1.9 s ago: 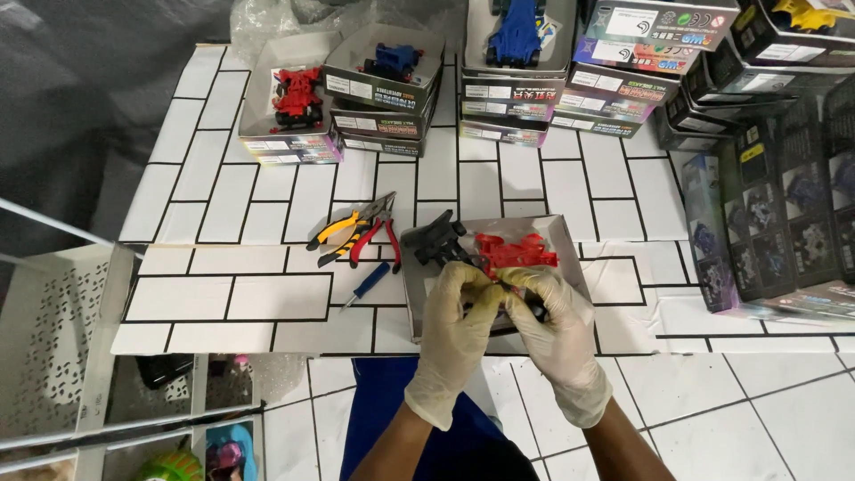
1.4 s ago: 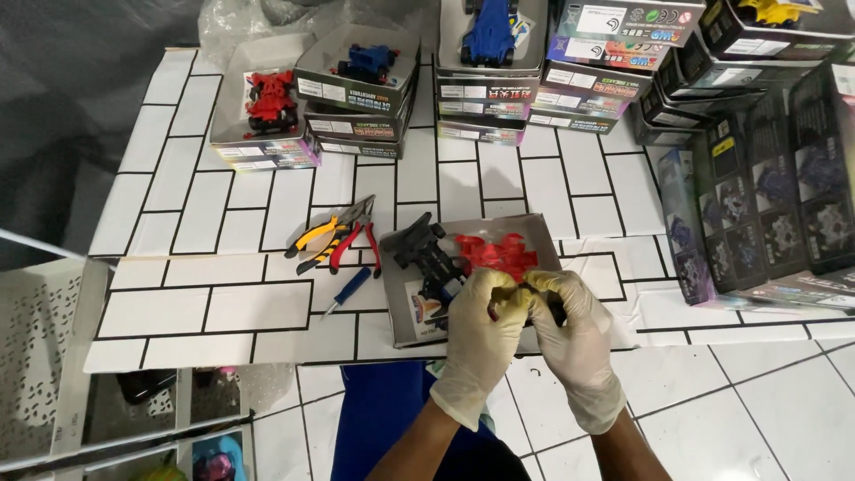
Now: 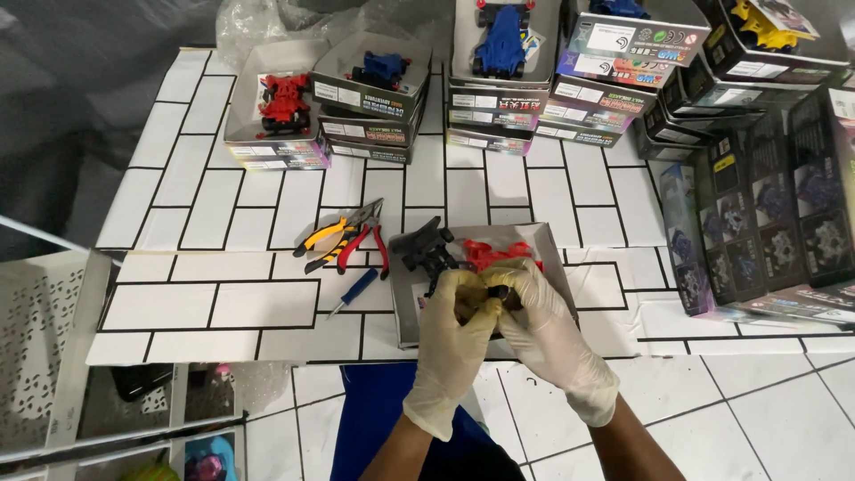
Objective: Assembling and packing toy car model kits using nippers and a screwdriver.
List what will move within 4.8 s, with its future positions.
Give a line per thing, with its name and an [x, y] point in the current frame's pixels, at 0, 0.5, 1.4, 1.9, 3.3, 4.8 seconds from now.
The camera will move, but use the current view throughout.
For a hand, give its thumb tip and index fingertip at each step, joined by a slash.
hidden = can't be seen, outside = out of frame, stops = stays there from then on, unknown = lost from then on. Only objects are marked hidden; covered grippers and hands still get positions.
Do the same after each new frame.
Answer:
small black plastic part: [500, 291] [490, 293] [537, 302] hidden hidden hidden
left hand: [497, 304]/[486, 287] [483, 305]/[475, 293] [520, 313]/[520, 304] [512, 300]/[504, 290] [427, 283]/[406, 255] [438, 281]/[425, 272]
right hand: [494, 303]/[483, 283] [490, 301]/[484, 284] [533, 301]/[537, 288] [556, 295]/[545, 286] [444, 281]/[461, 261] [450, 273]/[450, 265]

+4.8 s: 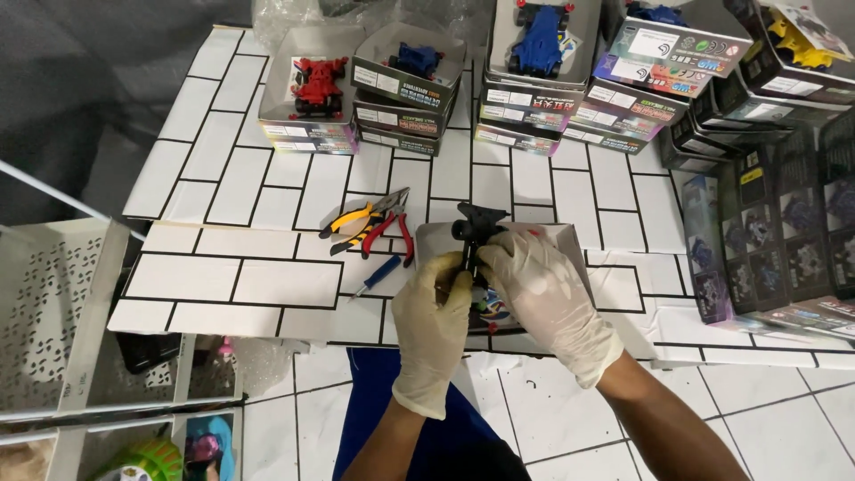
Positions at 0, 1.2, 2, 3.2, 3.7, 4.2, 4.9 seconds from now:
black toy car chassis: [473, 244] [446, 245] [456, 249] [451, 250] [459, 251] [435, 245] [435, 246]
small silver toy motor: hidden [481, 288] [469, 269] [472, 274] hidden hidden [490, 302]
left hand: [471, 269]/[460, 259] [478, 278]/[458, 253] [473, 269]/[450, 253] [476, 277]/[454, 249] [476, 277]/[450, 255] [466, 256]/[437, 247] [468, 255]/[443, 246]
right hand: [484, 262]/[485, 253] [480, 276]/[494, 255] [483, 271]/[492, 255] [493, 284]/[497, 264] [501, 275]/[494, 267] [477, 297]/[477, 299] [462, 302]/[471, 294]

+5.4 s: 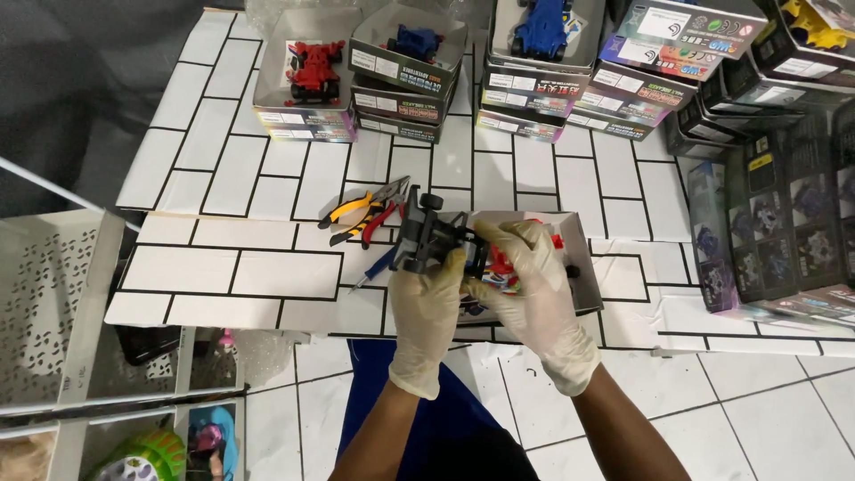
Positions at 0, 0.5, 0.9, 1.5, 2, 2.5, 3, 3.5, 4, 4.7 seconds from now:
black toy car chassis: [437, 242] [430, 245] [457, 228] [456, 245] [455, 257] stops
yellow and black long-nose pliers: [363, 210] [363, 210] [363, 210] [363, 210] [363, 210] [363, 210] [363, 210] [363, 210] [360, 213] [379, 250]
small silver toy motor: [477, 270] [471, 266] [495, 259] [488, 255] [334, 248] [302, 278] [294, 280] [302, 289] [299, 309] [337, 288]
left hand: [468, 251]/[454, 243] [460, 249]/[442, 234] [454, 238]/[438, 229] [502, 268]/[480, 243] [329, 251]/[333, 246] [300, 282]/[306, 274] [286, 290]/[294, 281] [297, 296]/[304, 289] [299, 314]/[304, 306] [321, 303]/[335, 276]
right hand: [466, 281]/[483, 232] [461, 283]/[480, 253] [481, 265]/[506, 242] [478, 269]/[495, 252] [487, 248]/[490, 236] [356, 246]/[357, 226] [386, 223]/[386, 203] [381, 230]/[380, 215] [344, 245]/[340, 208] [394, 264]/[399, 225]

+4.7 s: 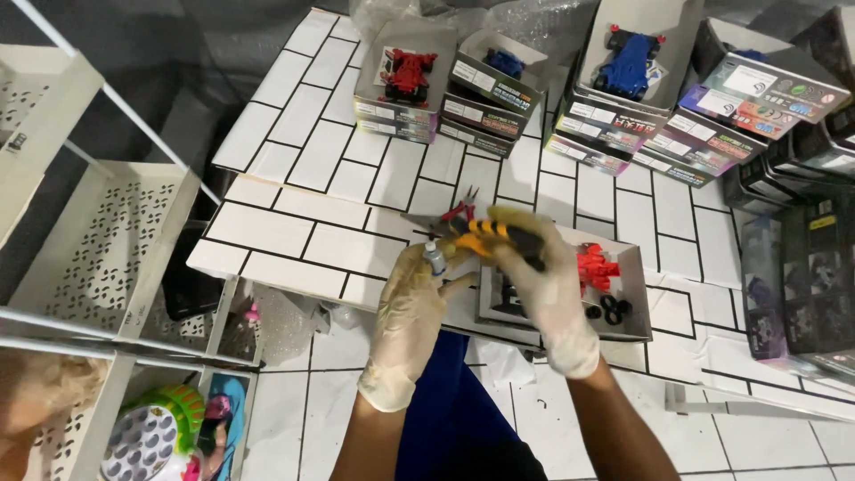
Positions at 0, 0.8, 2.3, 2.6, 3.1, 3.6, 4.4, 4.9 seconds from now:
yellow and black long-nose pliers: [474, 232] [580, 313] [575, 348] [586, 348] [565, 354] [602, 341] [600, 339] [612, 344]
small silver toy motor: [436, 258] [573, 278] [578, 289] [586, 289] [581, 293] [590, 287] [595, 276] [578, 292]
left hand: [420, 269]/[435, 248] [570, 285]/[573, 276] [578, 286]/[571, 297] [587, 285]/[583, 293] [578, 292]/[579, 294] [599, 277]/[597, 291] [595, 276]/[598, 294] [585, 295]/[583, 308]
right hand: [482, 249]/[492, 215] [594, 346]/[571, 347] [575, 369]/[558, 378] [584, 364]/[573, 380] [557, 367]/[535, 358] [600, 360]/[588, 368] [595, 362]/[589, 359] [622, 366]/[598, 363]

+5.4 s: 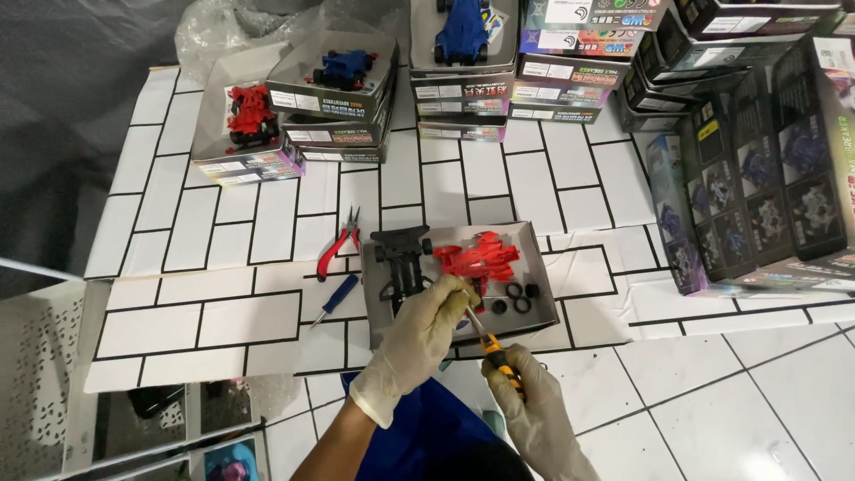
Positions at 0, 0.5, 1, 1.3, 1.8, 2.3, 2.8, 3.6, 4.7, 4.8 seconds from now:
black toy car chassis: [403, 270] [403, 270] [403, 270] [403, 270] [403, 270] [403, 270] [400, 262] [402, 264] [358, 273] [354, 273]
yellow and black long-nose pliers: [492, 350] [493, 351] [502, 355] [516, 348] [598, 329] [574, 256] [557, 231] [548, 242] [532, 250] [532, 250]
left hand: [464, 295]/[477, 304] [474, 288]/[478, 305] [478, 302]/[486, 323] [477, 296]/[489, 316] [483, 306]/[471, 302] [468, 313]/[465, 296] [457, 307]/[450, 280] [407, 272]/[394, 276] [392, 274]/[373, 259] [389, 274]/[370, 258]
right hand: [491, 370]/[487, 377] [492, 376]/[487, 384] [509, 376]/[503, 386] [527, 365]/[522, 376] [610, 358]/[608, 352] [571, 272]/[581, 264] [565, 271]/[573, 239] [556, 250]/[566, 231] [399, 285]/[390, 284] [395, 293]/[384, 286]

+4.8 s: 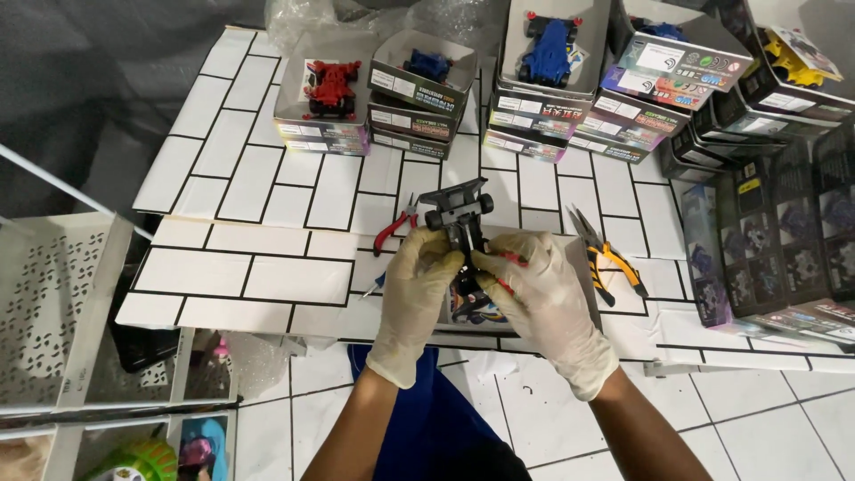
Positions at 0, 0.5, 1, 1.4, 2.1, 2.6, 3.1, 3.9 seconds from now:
black toy car chassis: [464, 240] [470, 241] [467, 244] [477, 246] [479, 249] [483, 245] [491, 246] [500, 252]
left hand: [471, 254]/[455, 237] [472, 255]/[459, 237] [467, 255]/[454, 237] [473, 258]/[465, 241] [471, 257]/[472, 244] [475, 250]/[474, 237] [476, 253]/[475, 243] [483, 266]/[482, 250]
right hand: [482, 270]/[477, 261] [486, 271]/[485, 265] [506, 279]/[512, 278] [486, 276]/[485, 271] [483, 268]/[478, 262] [489, 275]/[486, 272] [494, 276]/[498, 276] [505, 290]/[503, 295]

